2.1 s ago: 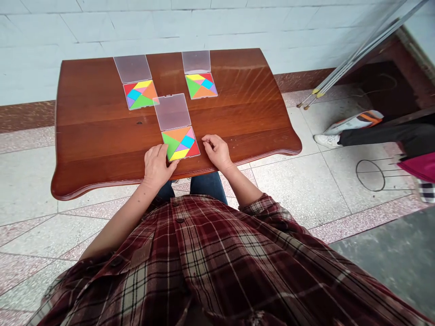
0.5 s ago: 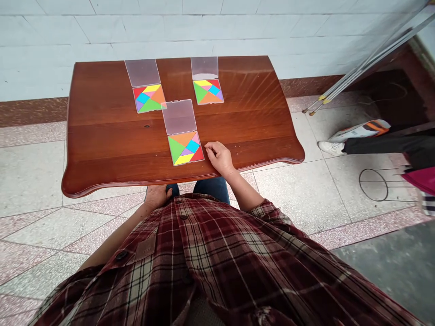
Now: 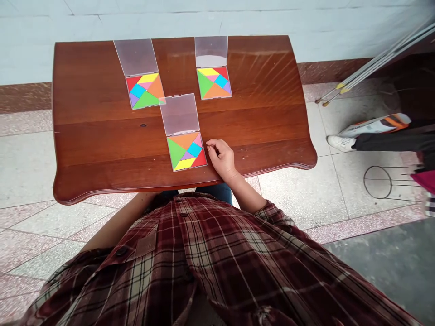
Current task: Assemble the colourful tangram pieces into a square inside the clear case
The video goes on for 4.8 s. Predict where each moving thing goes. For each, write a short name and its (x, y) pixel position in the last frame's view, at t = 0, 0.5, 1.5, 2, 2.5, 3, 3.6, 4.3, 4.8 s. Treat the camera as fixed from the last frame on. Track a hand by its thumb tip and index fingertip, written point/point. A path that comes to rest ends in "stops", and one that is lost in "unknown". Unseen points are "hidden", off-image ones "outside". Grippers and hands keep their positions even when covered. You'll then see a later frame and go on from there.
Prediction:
clear tangram case: (184, 134) (184, 134) (183, 131) (186, 107) (186, 94) (180, 91) (177, 70) stops
right hand: (210, 147)/(206, 146) (211, 148)/(207, 148) (221, 132)/(219, 132) (223, 134)/(220, 132) (221, 136)/(217, 136) (221, 137)/(215, 137) (220, 138)/(214, 137) (225, 124)/(220, 122) (215, 98)/(210, 99)

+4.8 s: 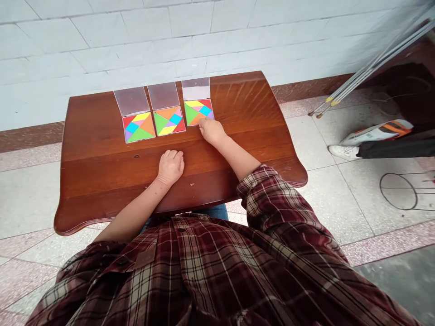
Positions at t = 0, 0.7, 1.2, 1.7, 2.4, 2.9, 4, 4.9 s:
clear tangram case: (197, 101) (206, 123) (195, 155) (183, 160) (170, 164) (167, 162) (171, 161) (172, 162)
blue square tangram piece: (205, 111) (214, 135) (204, 169) (191, 173) (180, 175) (179, 173) (179, 174) (191, 167)
yellow parallelogram tangram piece: (194, 104) (203, 128) (191, 161) (178, 168) (164, 171) stops
small pink triangle tangram piece: (198, 109) (207, 133) (196, 167) (182, 173) (169, 176) stops
small purple triangle tangram piece: (211, 115) (220, 139) (210, 177) (194, 183) (184, 190) (175, 195) stops
large orange triangle tangram piece: (197, 120) (205, 146) (194, 182) (179, 188) (170, 191) stops
red triangle tangram piece: (207, 103) (216, 127) (206, 161) (192, 168) (176, 169) (172, 172) stops
large green triangle tangram piece: (190, 114) (199, 139) (187, 173) (173, 179) (161, 184) stops
left hand: (181, 158)/(182, 157) (179, 158)/(183, 156) (176, 148)/(173, 138) (167, 148)/(163, 146) (153, 163)/(153, 159) (149, 162)/(149, 159) (159, 160)/(154, 156) (155, 162)/(155, 156)
right hand: (204, 127)/(200, 128) (212, 148)/(210, 147) (201, 186)/(199, 185) (187, 192)/(185, 190) (179, 190)/(180, 191) (189, 181)/(189, 174) (184, 177)/(183, 171) (193, 166)/(195, 167)

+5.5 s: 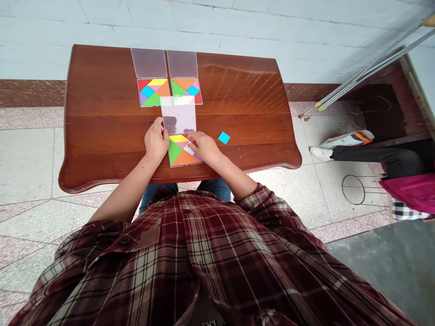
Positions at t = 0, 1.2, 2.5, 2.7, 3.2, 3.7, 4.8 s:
yellow parallelogram tangram piece: (179, 139) (183, 143) (215, 131) stops
small pink triangle tangram piece: (182, 145) (182, 145) (182, 145) (186, 144) (195, 143) (215, 138) (214, 139)
small purple triangle tangram piece: (197, 157) (197, 157) (197, 157) (197, 157) (197, 157) (197, 157) (220, 139)
right hand: (193, 145)/(187, 141) (186, 149)/(180, 141) (216, 133)/(213, 129) (196, 151)/(187, 145) (197, 147)/(194, 148) (215, 138)/(213, 130) (213, 145)/(214, 145)

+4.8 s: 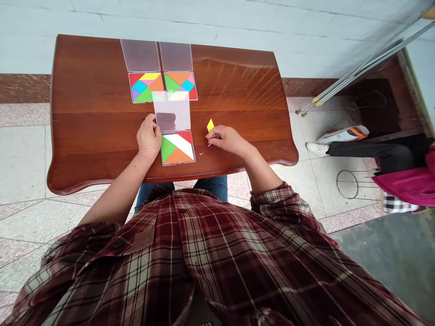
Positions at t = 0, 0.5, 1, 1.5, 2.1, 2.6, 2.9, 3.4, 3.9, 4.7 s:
large orange triangle tangram piece: (178, 158) (178, 158) (177, 158) (222, 130) stops
left hand: (159, 126)/(158, 121) (159, 125)/(158, 121) (160, 126)/(159, 122) (160, 125)/(158, 121) (159, 126)/(159, 120) (158, 127)/(157, 120) (157, 131)/(158, 121) (161, 145)/(162, 135) (173, 161)/(168, 148) (169, 154)/(166, 148)
right hand: (209, 143)/(209, 143) (187, 152)/(185, 144) (180, 159)/(183, 157) (225, 134)/(228, 136) (184, 137)/(186, 131) (190, 130)/(190, 128) (192, 135)/(189, 130) (194, 138)/(191, 135) (189, 142)/(189, 143) (189, 144)/(187, 146)

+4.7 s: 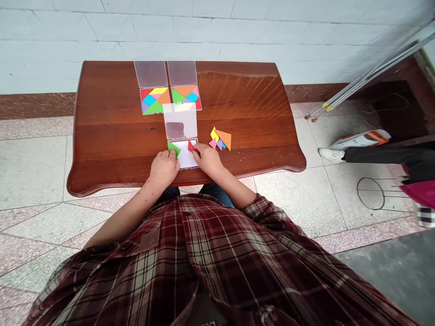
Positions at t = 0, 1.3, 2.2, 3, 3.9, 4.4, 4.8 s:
red triangle tangram piece: (192, 147) (227, 133) (182, 155) (173, 162) stops
large green triangle tangram piece: (175, 149) (209, 141) (218, 150) (218, 150) (215, 151) (213, 147) (190, 150)
left hand: (176, 160)/(173, 154) (198, 154)/(205, 140) (180, 171)/(181, 173) (172, 167)/(170, 158) (170, 167)/(172, 165) stops
right hand: (194, 151)/(193, 152) (227, 134)/(231, 123) (183, 158)/(183, 156) (179, 162)/(177, 158) (209, 155)/(222, 141) (210, 144)/(217, 149) (192, 149)/(189, 147)

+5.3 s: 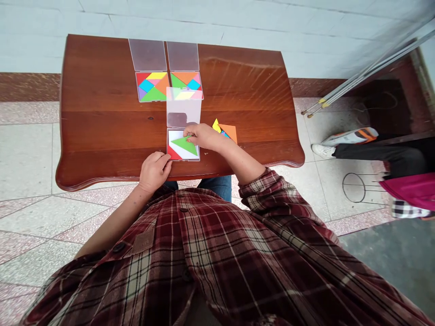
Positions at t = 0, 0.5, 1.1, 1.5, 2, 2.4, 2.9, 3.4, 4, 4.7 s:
large green triangle tangram piece: (186, 144) (187, 144) (186, 135) (188, 135) (183, 140) (183, 140) (191, 139) (190, 136) (194, 136) (194, 136)
right hand: (189, 140)/(184, 140) (190, 141)/(186, 141) (190, 132)/(189, 133) (190, 129)/(192, 129) (188, 136)/(188, 134) (188, 135)/(188, 133) (194, 132)/(195, 133) (192, 140)/(192, 134) (222, 128)/(222, 122) (230, 135)/(231, 130)

